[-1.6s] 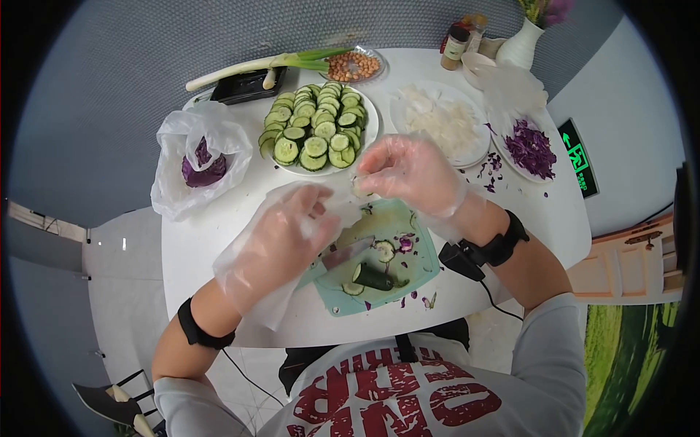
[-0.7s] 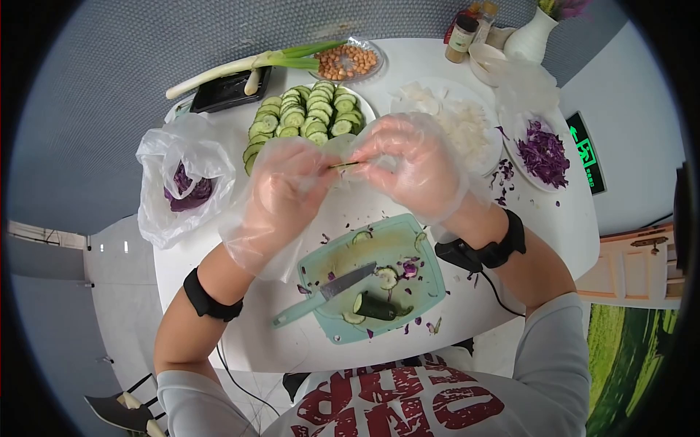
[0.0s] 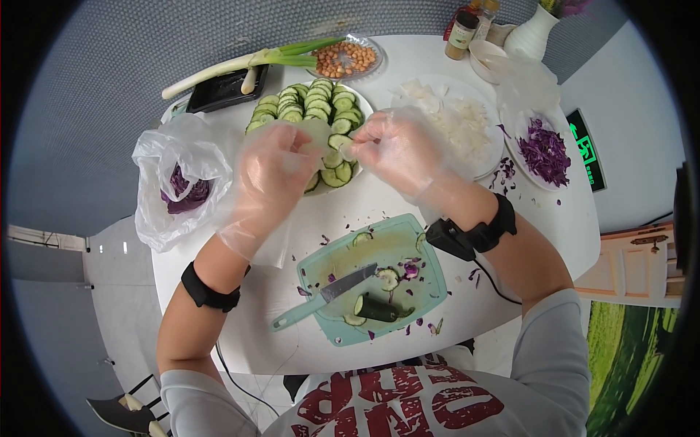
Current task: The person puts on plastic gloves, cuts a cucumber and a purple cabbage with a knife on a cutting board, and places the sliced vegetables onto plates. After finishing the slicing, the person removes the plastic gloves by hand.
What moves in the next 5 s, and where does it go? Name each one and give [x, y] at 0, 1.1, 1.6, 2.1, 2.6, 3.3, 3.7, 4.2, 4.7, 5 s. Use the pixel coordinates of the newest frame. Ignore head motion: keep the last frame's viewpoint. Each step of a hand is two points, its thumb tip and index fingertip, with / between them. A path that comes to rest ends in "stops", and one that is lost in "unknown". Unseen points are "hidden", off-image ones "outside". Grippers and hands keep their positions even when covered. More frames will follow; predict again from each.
knife with teal handle: [326, 295] [323, 298] [307, 292] [334, 324] [352, 324] [353, 314] stops
left hand: [313, 154]/[302, 149] [294, 322]/[292, 305] [294, 325]/[293, 310] [321, 355]/[329, 332] [338, 357]/[334, 340] [344, 351]/[330, 352] [344, 350]/[330, 352] [346, 350]/[332, 351] [346, 350]/[334, 353] [350, 349]/[338, 352]
right hand: [352, 149]/[360, 145] [392, 321]/[390, 298] [381, 319]/[385, 303] stops

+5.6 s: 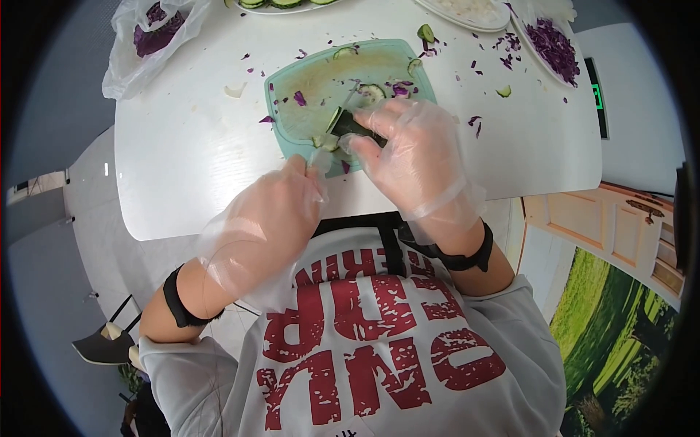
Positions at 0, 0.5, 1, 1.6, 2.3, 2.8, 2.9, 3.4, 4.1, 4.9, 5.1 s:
knife with teal handle: [328, 135] [329, 135] [326, 143] [307, 137] [309, 134] [279, 131] [276, 129] [254, 124] [315, 142] [327, 151] [327, 150]
thin cucumber slice: hidden hidden [333, 123] [322, 119] [359, 107] outside outside hidden hidden hidden hidden
left hand: [315, 180]/[299, 186] [311, 186]/[304, 183] [304, 199]/[305, 197] [286, 177]/[269, 186] [287, 165]/[271, 157] [270, 160]/[251, 155] [266, 160]/[248, 157] [245, 154]/[235, 165] [292, 178]/[275, 189] [306, 190]/[291, 194] [307, 188]/[293, 196]
right hand: [362, 141]/[364, 120] [361, 142]/[363, 120] [362, 140]/[364, 119] [364, 140]/[367, 117] [385, 108]/[374, 95] outside outside outside [365, 143]/[366, 117] stops

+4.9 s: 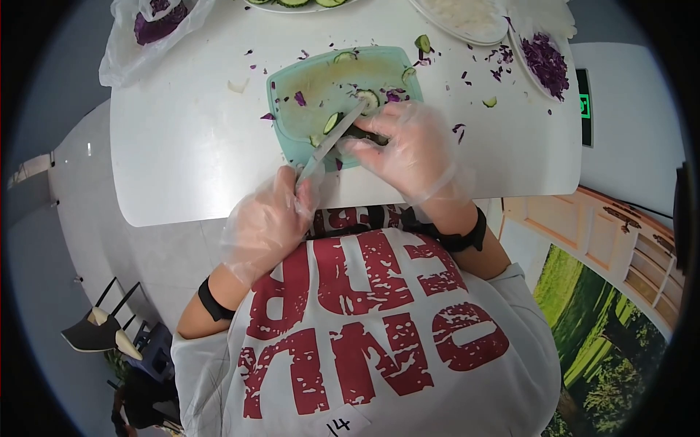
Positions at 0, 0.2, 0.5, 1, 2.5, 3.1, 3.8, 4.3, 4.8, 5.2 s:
knife with teal handle: [323, 150] [324, 149] [324, 149] [325, 146] [328, 138] [321, 142] [324, 143] [324, 142] [327, 139] [330, 137]
left hand: [302, 184]/[289, 186] [304, 182]/[291, 188] [306, 181]/[291, 188] [310, 180]/[296, 183] [307, 174]/[296, 180] [296, 176]/[287, 182] [302, 179]/[290, 190] [300, 178]/[292, 182] [303, 173]/[295, 177] [311, 170]/[302, 175]

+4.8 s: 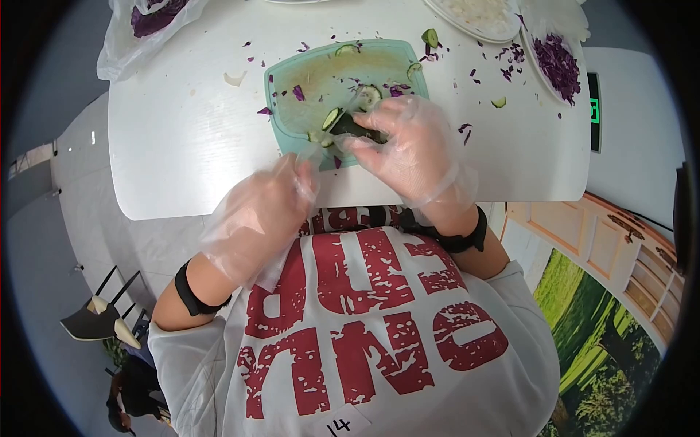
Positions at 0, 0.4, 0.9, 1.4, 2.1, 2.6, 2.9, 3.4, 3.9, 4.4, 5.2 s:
knife with teal handle: [326, 135] [329, 134] [327, 132] [313, 127] [283, 106] [277, 94] [266, 75] [248, 101] [285, 138] [311, 161] [318, 146]
thin cucumber slice: hidden hidden [330, 119] [316, 113] [314, 78] outside outside outside hidden hidden hidden
left hand: [300, 171]/[292, 175] [308, 168]/[299, 173] [303, 165]/[294, 174] [281, 160]/[273, 168] [274, 139]/[254, 143] [265, 125]/[245, 127] [256, 107]/[236, 115] [242, 137]/[224, 149] [274, 167]/[253, 176] [296, 186]/[273, 198] [293, 184]/[271, 199]
right hand: [354, 141]/[365, 123] [355, 140]/[366, 122] [355, 141]/[367, 122] [354, 139]/[368, 120] [349, 96]/[328, 82] outside outside outside [363, 144]/[367, 114] [356, 145]/[371, 129] [357, 143]/[369, 125]

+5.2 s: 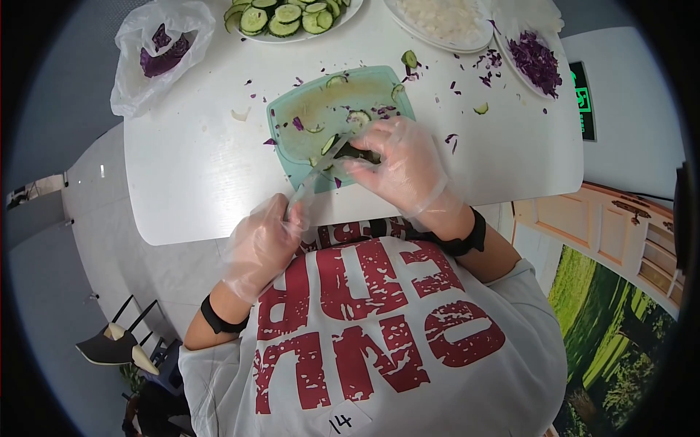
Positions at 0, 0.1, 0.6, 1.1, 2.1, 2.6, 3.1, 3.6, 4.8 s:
knife with teal handle: [318, 169] [318, 170] [319, 170] [320, 168] [321, 167] [318, 163] [300, 153] [290, 154] [259, 157]
thin cucumber slice: hidden hidden hidden hidden hidden [328, 145] [322, 125] [322, 125] hidden
left hand: [299, 204]/[280, 219] [300, 204]/[281, 220] [299, 204]/[283, 220] [305, 204]/[289, 220] [306, 197]/[291, 209] [303, 196]/[293, 210] [289, 181]/[272, 192] [283, 180]/[260, 187] [253, 182]/[236, 193]
right hand: [352, 164]/[360, 146] [353, 163]/[360, 146] [352, 165]/[360, 147] [352, 165]/[359, 149] [352, 163]/[359, 146] [352, 164]/[358, 147] [353, 167]/[358, 144] [350, 131]/[331, 116] [340, 16]/[356, 8]

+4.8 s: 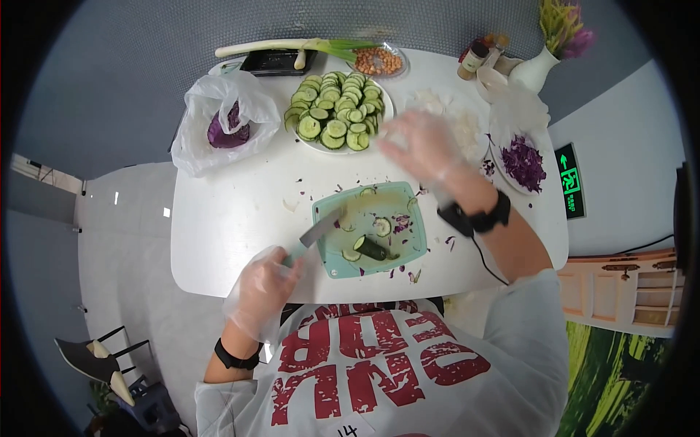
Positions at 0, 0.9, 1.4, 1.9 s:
knife with teal handle: [305, 243] [322, 241] stops
dark green cucumber end piece: [371, 248] [413, 198] [445, 198] [445, 199]
left hand: [299, 261]/[283, 267] [322, 257]/[306, 262] [322, 255]/[307, 253] [317, 262]/[307, 260]
right hand: [379, 146]/[389, 138] [406, 208]/[418, 200] [441, 205]/[453, 201] [437, 203]/[445, 187]

